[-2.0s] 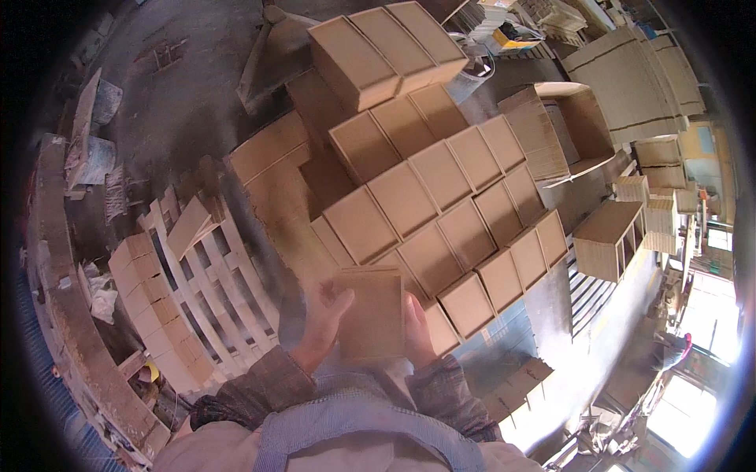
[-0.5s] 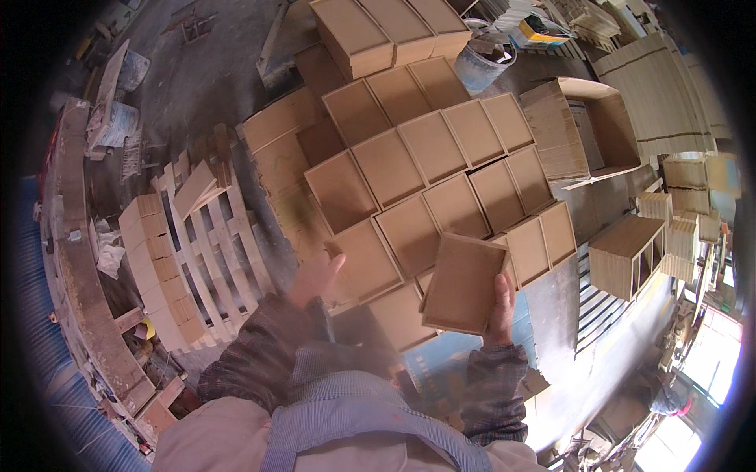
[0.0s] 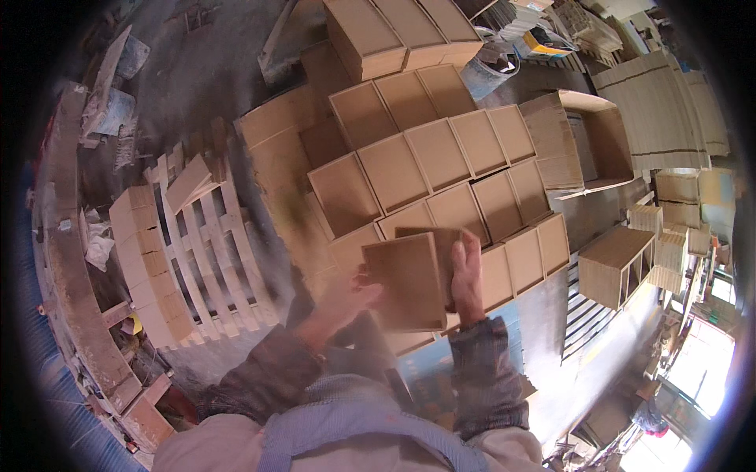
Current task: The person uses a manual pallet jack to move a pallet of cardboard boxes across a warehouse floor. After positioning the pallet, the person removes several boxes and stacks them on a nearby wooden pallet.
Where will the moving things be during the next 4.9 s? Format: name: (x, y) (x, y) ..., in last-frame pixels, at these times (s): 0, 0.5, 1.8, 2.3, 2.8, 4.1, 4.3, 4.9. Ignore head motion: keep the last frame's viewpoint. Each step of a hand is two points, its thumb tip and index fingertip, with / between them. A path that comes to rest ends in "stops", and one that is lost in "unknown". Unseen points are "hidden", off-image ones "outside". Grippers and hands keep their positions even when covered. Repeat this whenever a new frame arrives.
brown rimmed fiberboard panel: (435, 254) (413, 243) stops
brown rimmed fiberboard panel: (404, 283) (364, 291) (468, 218) (462, 220) stops
brown rimmed fiberboard panel: hidden hidden hidden hidden hidden (513, 192) (493, 196) (505, 203)
brown rimmed fiberboard panel: hidden hidden hidden hidden hidden (422, 283) (419, 289) (483, 223)
brown rimmed fiberboard panel: hidden hidden hidden hidden hidden (445, 287) (442, 290) (494, 227)
left hand: (378, 286)/(380, 270) (339, 294)/(340, 281) (302, 168)/(300, 166) (321, 162)/(319, 176) (327, 155)/(326, 161) (391, 280)/(401, 277) (389, 285)/(399, 282) (458, 233)/(454, 228)
right hand: (458, 243)/(455, 231) (430, 215)/(432, 211) (493, 204)/(491, 202) (491, 223)/(493, 207) (488, 242)/(492, 229) (539, 185)/(536, 187) (513, 182)/(512, 182) (504, 244)/(507, 222)

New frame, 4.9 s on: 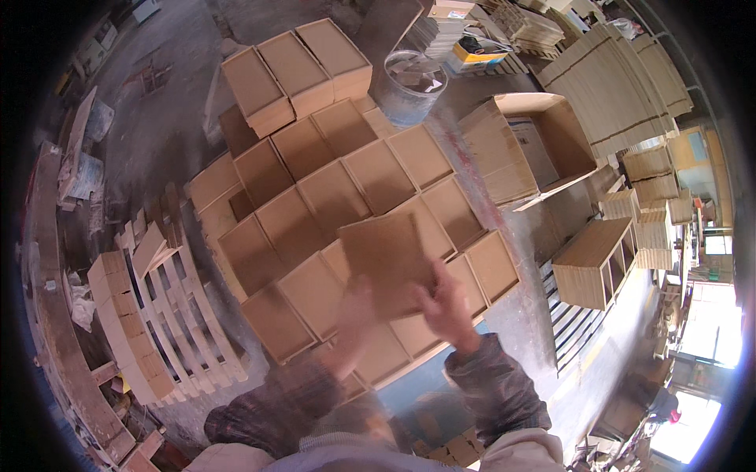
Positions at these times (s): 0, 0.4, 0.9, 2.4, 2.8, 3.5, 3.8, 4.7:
brown rimmed fiberboard panel: (386, 263) (474, 194) (451, 213) (458, 212) stops
brown rimmed fiberboard panel: (384, 268) (327, 293) (277, 322) (284, 317) stops
left hand: (364, 278)/(368, 271) (363, 295)/(358, 266) (265, 330)/(257, 326) (225, 411)/(227, 411) (202, 395)/(198, 398) (178, 386)/(177, 382) (171, 369)/(172, 369) (361, 338)/(376, 321)
right hand: (417, 281)/(421, 255) (502, 187)/(501, 185) (472, 206)/(473, 205) (373, 434)/(374, 432) (359, 460)/(363, 459) (342, 448)/(346, 447) (327, 446)/(331, 440) outside

